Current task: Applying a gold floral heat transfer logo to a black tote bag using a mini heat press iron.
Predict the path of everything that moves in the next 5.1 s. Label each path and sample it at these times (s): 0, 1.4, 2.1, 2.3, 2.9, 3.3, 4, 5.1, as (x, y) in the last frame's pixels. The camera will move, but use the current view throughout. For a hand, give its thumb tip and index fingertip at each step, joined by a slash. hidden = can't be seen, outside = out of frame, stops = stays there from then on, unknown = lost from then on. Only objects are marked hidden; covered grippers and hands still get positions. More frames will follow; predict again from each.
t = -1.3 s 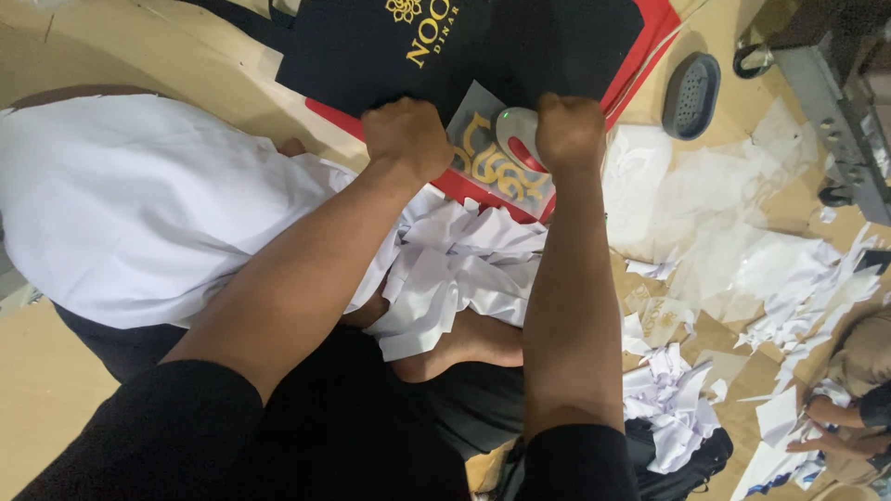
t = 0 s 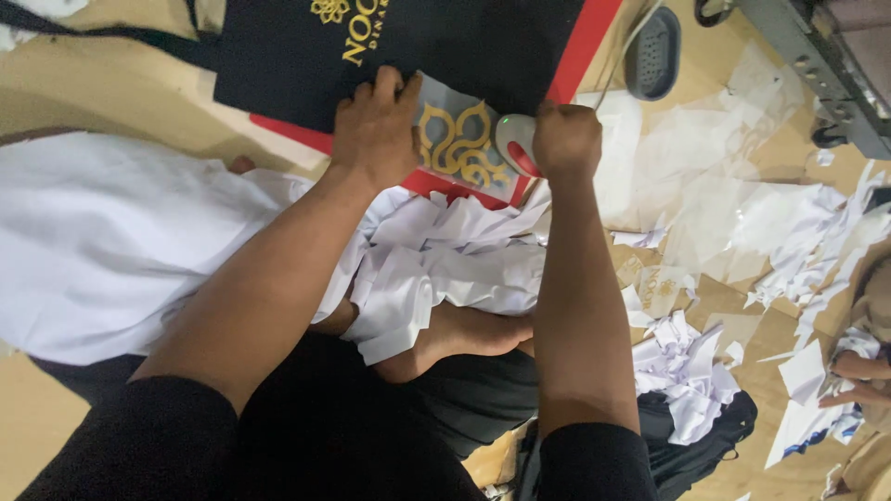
white and red mini heat press: (525, 145) (515, 159) (518, 155) (481, 137) (481, 125) (453, 108) (449, 107) (460, 139)
left hand: (416, 130)/(415, 75) (411, 135)/(410, 70) (415, 127)/(410, 71) (418, 125)/(405, 65) (412, 105)/(410, 65) (402, 109)/(385, 80) (391, 117)/(377, 89) (387, 129)/(375, 92)
right hand: (549, 101)/(547, 119) (530, 128)/(529, 144) (528, 130)/(530, 127) (499, 103)/(501, 113) (495, 93)/(493, 106) (466, 74)/(470, 80) (461, 78)/(467, 83) (474, 103)/(479, 122)

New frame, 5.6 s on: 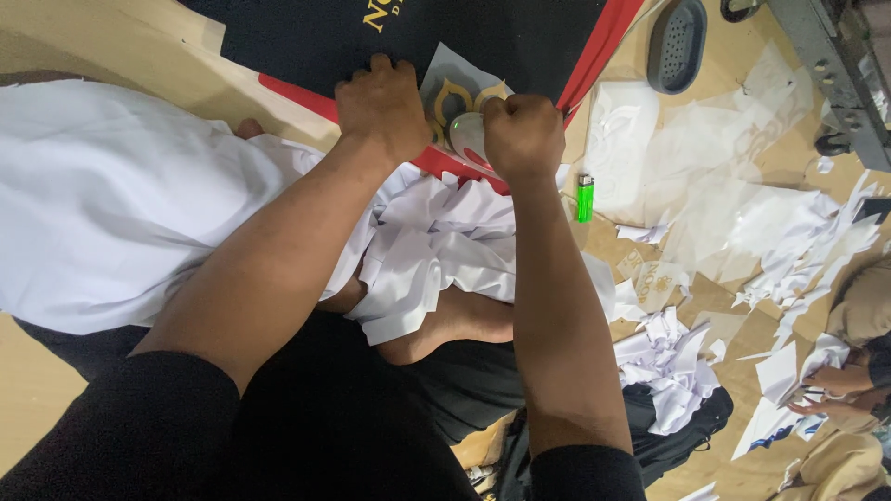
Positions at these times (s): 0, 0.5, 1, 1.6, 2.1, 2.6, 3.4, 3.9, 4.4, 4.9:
white and red mini heat press: (475, 141) (471, 138) (472, 137) (472, 137) (471, 133) (467, 128) (468, 128) (493, 132) (439, 125) (443, 121)
left hand: (416, 122)/(395, 79) (430, 126)/(403, 87) (426, 127)/(401, 86) (428, 121)/(402, 84) (430, 121)/(400, 76) (421, 107)/(409, 89) (424, 107)/(412, 61) (399, 98)/(397, 72) (390, 72)/(387, 64) (398, 88)/(390, 70)
right hand: (497, 106)/(499, 128) (495, 102)/(493, 126) (498, 101)/(498, 123) (497, 98)/(500, 117) (496, 94)/(497, 110) (496, 87)/(501, 99) (498, 88)/(502, 108) (524, 105)/(512, 102) (464, 79)/(469, 97) (467, 81)/(466, 89)

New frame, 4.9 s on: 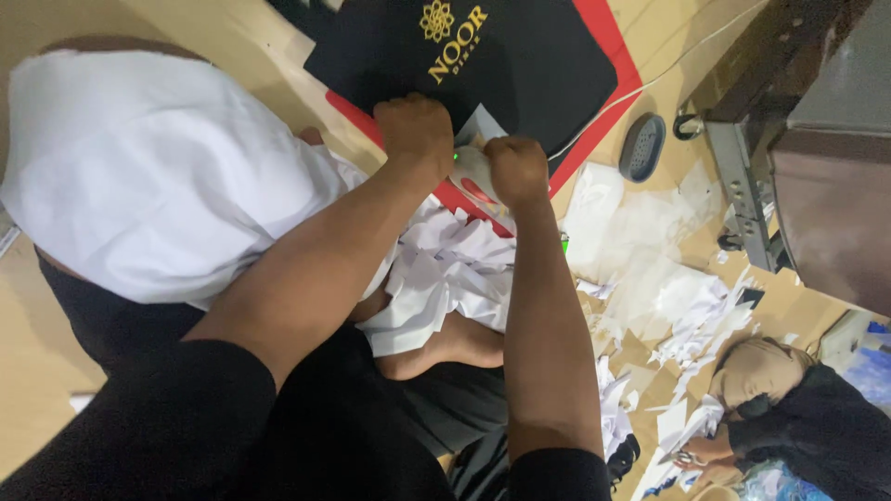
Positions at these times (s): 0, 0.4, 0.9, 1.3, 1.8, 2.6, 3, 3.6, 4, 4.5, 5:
white and red mini heat press: (479, 175) (468, 173) (511, 182) (497, 182) (495, 181) (629, 225) (655, 203) (661, 195) stops
gold floral transfer film: (480, 136) (480, 136) (480, 136) (480, 136) (480, 136) (480, 136) (480, 136) (511, 202) (516, 210) (569, 208) (578, 415)
left hand: (433, 139)/(428, 123) (432, 106)/(429, 97) (465, 201)/(481, 149) (469, 208)/(487, 153) (467, 180)/(480, 152) (462, 181)/(473, 148) (460, 183)/(473, 149) (449, 164)/(481, 115) (422, 125)/(418, 66) (430, 125)/(420, 63) (490, 264)/(520, 226)
right hand: (496, 147)/(490, 153) (481, 140)/(479, 154) (543, 161)/(536, 169) (543, 165)/(537, 170) (549, 169)/(540, 177) (706, 240)/(674, 228) (717, 208)/(696, 207) (467, 237)/(483, 218) (459, 221)/(470, 210) (608, 244)/(597, 237) (596, 450)/(595, 445)

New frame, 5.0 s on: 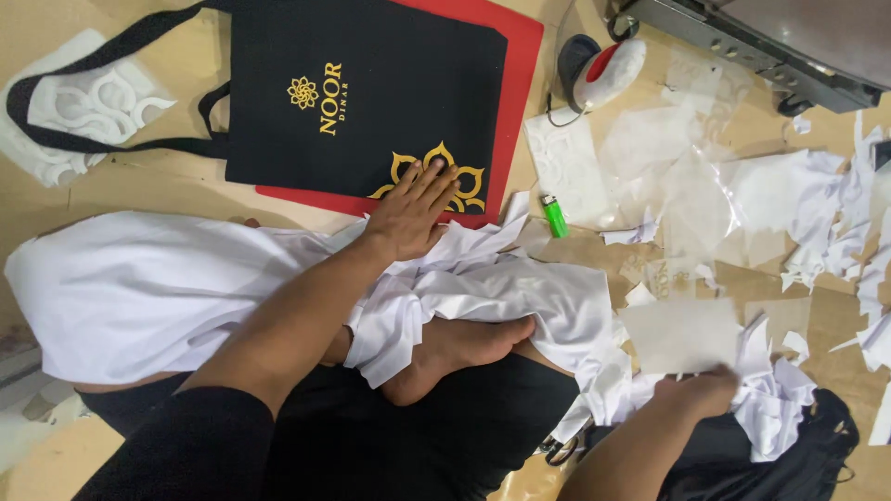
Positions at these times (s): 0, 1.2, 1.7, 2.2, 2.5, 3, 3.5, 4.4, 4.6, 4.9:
black tote bag: (362, 100) (421, 145) (551, 321) (490, 277) (334, 203) (324, 122) (306, 121) (330, 141) (329, 147) (319, 146)
gold floral transfer film: (679, 335) (651, 320) stops
left hand: (449, 228)/(454, 180) (440, 215)/(437, 213) (356, 332)/(365, 286) (158, 341)/(204, 304) (185, 195)/(192, 120) (381, 190)/(367, 145) (396, 243)/(395, 234) (409, 213)/(407, 199) (409, 214)/(408, 195) (398, 211)/(396, 192)
right hand: (720, 365)/(717, 359) (537, 352)/(637, 332) (743, 454)/(758, 442) (679, 436)/(727, 410) (615, 320)/(614, 304) (477, 195)/(478, 191) (535, 173)/(553, 148) (532, 149)/(547, 142) (539, 142)/(550, 147) (536, 138)/(537, 143)

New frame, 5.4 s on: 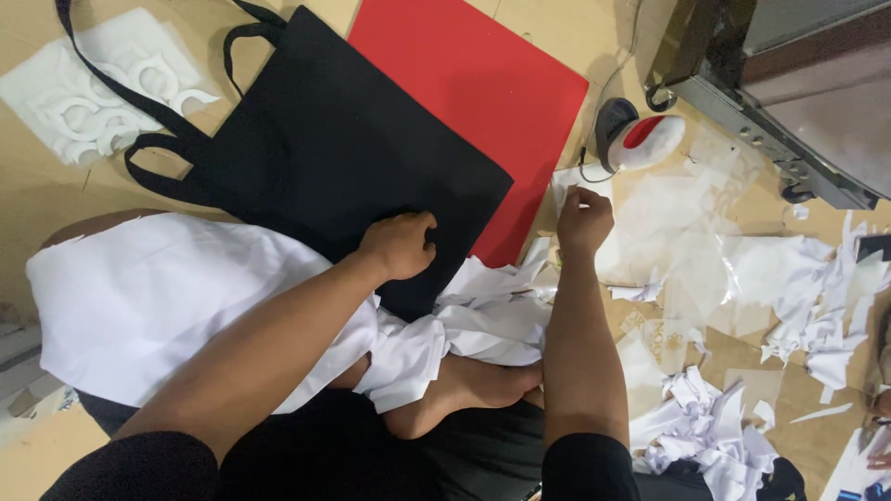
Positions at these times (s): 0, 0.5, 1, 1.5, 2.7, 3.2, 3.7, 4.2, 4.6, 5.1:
white and red mini heat press: (646, 142) (646, 142) (646, 142) (646, 142) (646, 142) (646, 142) (646, 142) (646, 142) (612, 146) (513, 158)
black tote bag: (355, 160) (329, 158) stops
gold floral transfer film: hidden (571, 199) (502, 250) (447, 179) stops
left hand: (430, 247)/(429, 224) (437, 240)/(439, 210) (487, 256)/(498, 225) (410, 135)/(403, 130) (453, 205)/(441, 144) (452, 204)/(449, 144) (453, 207)/(449, 144) stops
right hand: (572, 188)/(577, 191) (554, 214)/(551, 214) (523, 261)/(528, 238) (482, 201)/(487, 211) (498, 196)/(515, 178) (498, 197)/(506, 177) (500, 197)/(508, 177) (660, 146)/(725, 148) (613, 133)/(625, 139) (516, 131)/(531, 142)

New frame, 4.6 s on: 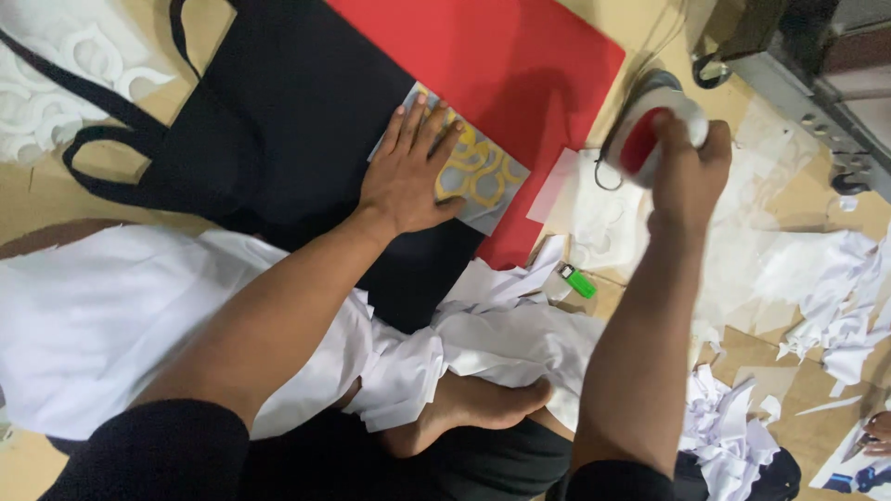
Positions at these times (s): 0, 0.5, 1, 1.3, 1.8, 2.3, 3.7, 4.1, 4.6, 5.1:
white and red mini heat press: (654, 135) (533, 148) (591, 151) (502, 153) (514, 154) (514, 154) (465, 121) (435, 101) (476, 102) (476, 102)
blank translucent film sheet: (557, 188) (557, 188) (557, 188) (557, 188) (557, 188) (568, 202) hidden hidden hidden hidden
left hand: (460, 204)/(457, 122) (460, 208)/(455, 129) (458, 205)/(455, 126) (457, 205)/(448, 123) (454, 202)/(448, 119) (452, 199)/(446, 117) (446, 181)/(405, 94) (446, 184)/(395, 90) (433, 153)/(393, 71) outside
right hand: (661, 127)/(674, 134) (543, 124)/(560, 135) (623, 138)/(617, 148) (508, 118)/(517, 147) (587, 113)/(570, 117) (583, 201)/(601, 199) (476, 73)/(483, 107) (444, 49)/(459, 78) (452, 39)/(466, 32) outside

